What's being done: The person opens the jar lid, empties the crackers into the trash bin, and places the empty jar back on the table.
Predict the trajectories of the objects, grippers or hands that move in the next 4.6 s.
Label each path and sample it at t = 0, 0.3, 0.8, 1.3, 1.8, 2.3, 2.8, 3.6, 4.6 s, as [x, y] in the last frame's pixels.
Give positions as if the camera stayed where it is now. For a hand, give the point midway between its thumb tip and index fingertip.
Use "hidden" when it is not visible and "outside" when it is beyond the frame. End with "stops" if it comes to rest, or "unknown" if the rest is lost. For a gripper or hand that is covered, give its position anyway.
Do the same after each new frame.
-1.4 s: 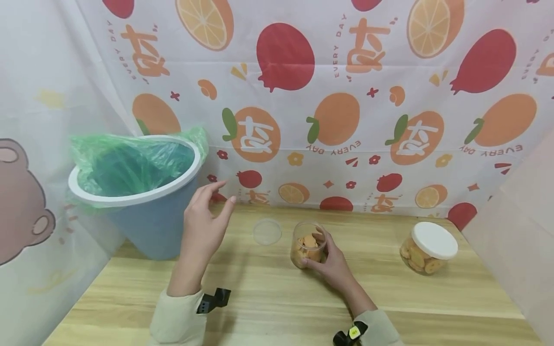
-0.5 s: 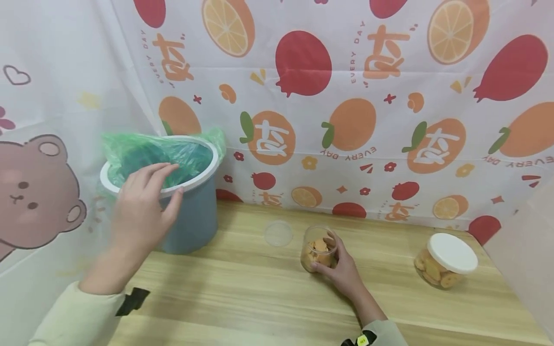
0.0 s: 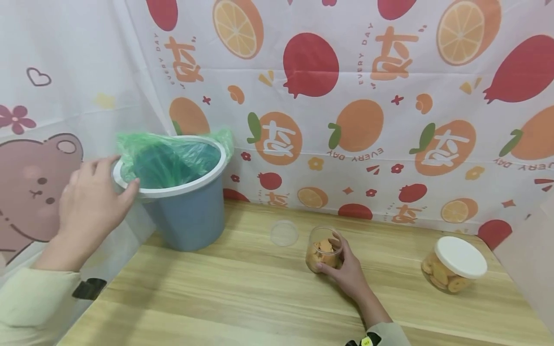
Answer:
blue trash bin with green liner: [178, 190] [178, 190] [178, 192] [185, 194] [197, 192] [212, 194] [232, 197] stops
left hand: [109, 168] [100, 164] [103, 167] [116, 169] [130, 169] [148, 169] [169, 168] stops

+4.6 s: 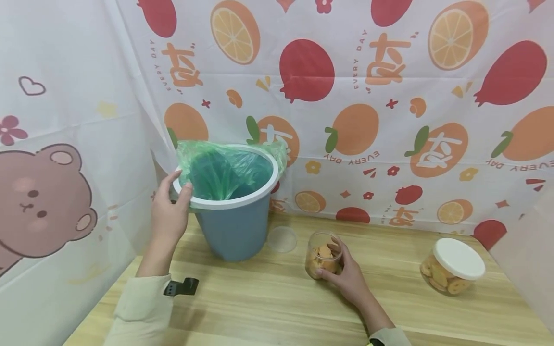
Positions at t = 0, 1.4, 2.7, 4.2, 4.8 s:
small clear open jar: [323, 256] [323, 252] [295, 171] [273, 153] [268, 157]
bunch of orange crackers: [323, 260] [322, 258] [300, 178] [280, 156] [265, 168]
right hand: [310, 254] [311, 248] [280, 172] [257, 154] [254, 155]

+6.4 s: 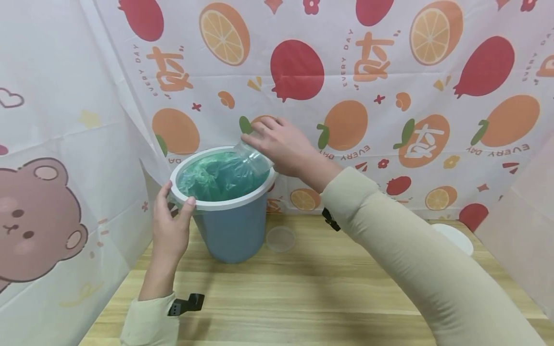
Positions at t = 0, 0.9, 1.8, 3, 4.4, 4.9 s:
small clear open jar: [254, 155] [318, 158] [344, 198] [348, 224] [338, 239] [340, 239]
right hand: [241, 148] [307, 159] [331, 199] [333, 223] [326, 237] [328, 236]

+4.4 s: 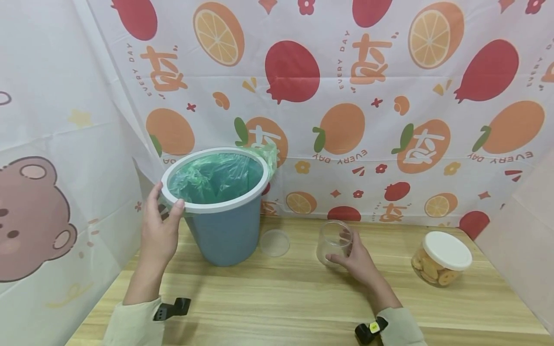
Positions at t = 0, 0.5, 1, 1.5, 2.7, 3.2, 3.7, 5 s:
larger clear jar of crackers: [436, 266] [436, 266] [436, 266] hidden [435, 266] [434, 265] [433, 265] [374, 267]
white jar lid: [448, 250] [448, 250] [448, 250] [448, 250] [446, 246] [445, 247] [445, 247] [382, 250]
right hand: [321, 242] [324, 241] [341, 229] [380, 233] [434, 238] [432, 243] [434, 246] [367, 250]

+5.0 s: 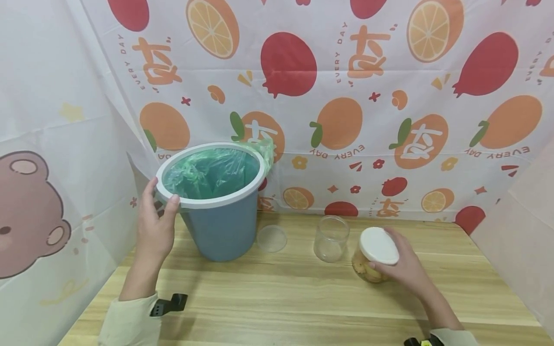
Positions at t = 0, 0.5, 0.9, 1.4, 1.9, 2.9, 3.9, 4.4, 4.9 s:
larger clear jar of crackers: [370, 262] [345, 272] [327, 276] [321, 268] stops
white jar lid: [379, 246] [351, 255] [333, 259] [327, 250] stops
left hand: [149, 185] [149, 184] [150, 184] [137, 186] [203, 207] [293, 227] [308, 248] stops
right hand: [364, 246] [335, 256] [317, 260] [313, 251] [315, 254] [311, 259] stops

